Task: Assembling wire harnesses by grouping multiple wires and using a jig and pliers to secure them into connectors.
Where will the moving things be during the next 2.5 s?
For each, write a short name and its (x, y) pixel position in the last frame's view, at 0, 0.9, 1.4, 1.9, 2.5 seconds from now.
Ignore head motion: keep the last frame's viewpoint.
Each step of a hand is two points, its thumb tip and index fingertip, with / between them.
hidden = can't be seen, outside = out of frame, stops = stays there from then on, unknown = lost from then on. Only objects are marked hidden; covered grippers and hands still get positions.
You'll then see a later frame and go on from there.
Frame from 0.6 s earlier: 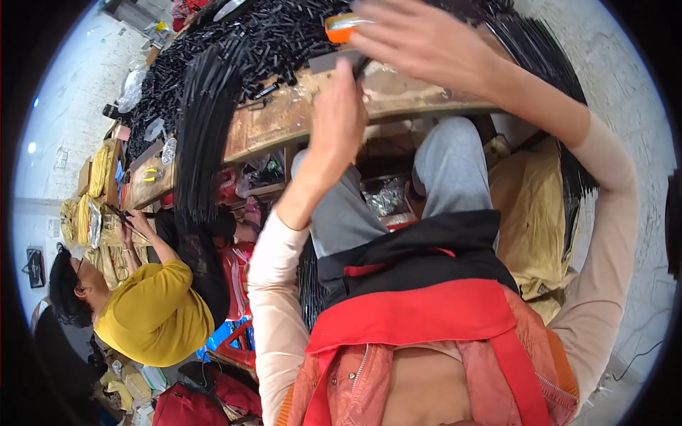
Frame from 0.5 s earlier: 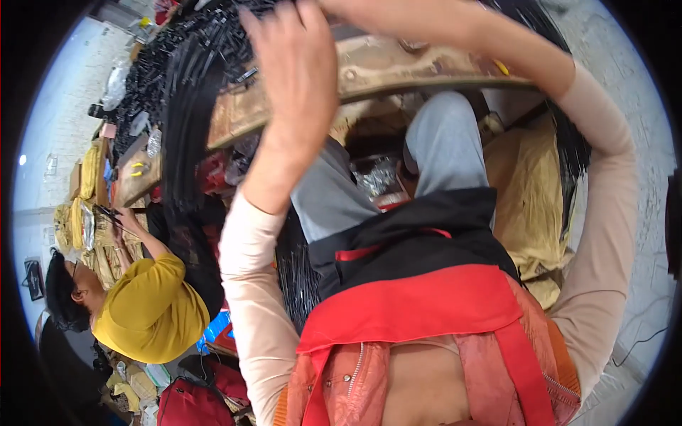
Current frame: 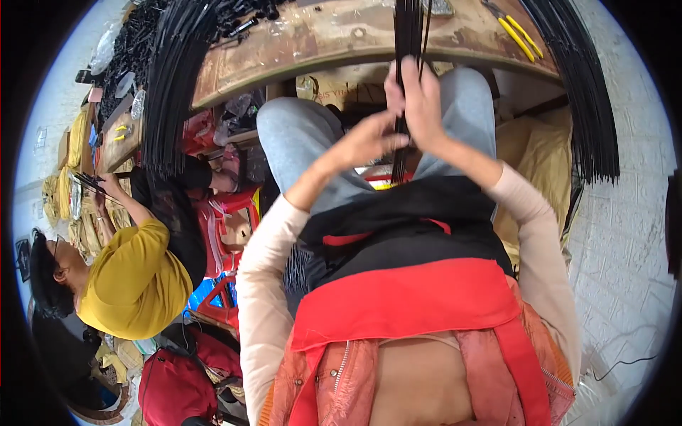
bundle of thin black wires: (405, 80) (384, 83) (377, 81) (377, 83) (394, 162)
black plastic tube connector: hidden hidden outside outside (284, 25)
left hand: (406, 144)/(412, 122) outside outside outside (318, 11)/(329, 14)
right hand: (406, 61)/(393, 82) (372, 84)/(375, 85) (364, 84)/(367, 87) (364, 85)/(367, 87) (369, 117)/(364, 118)

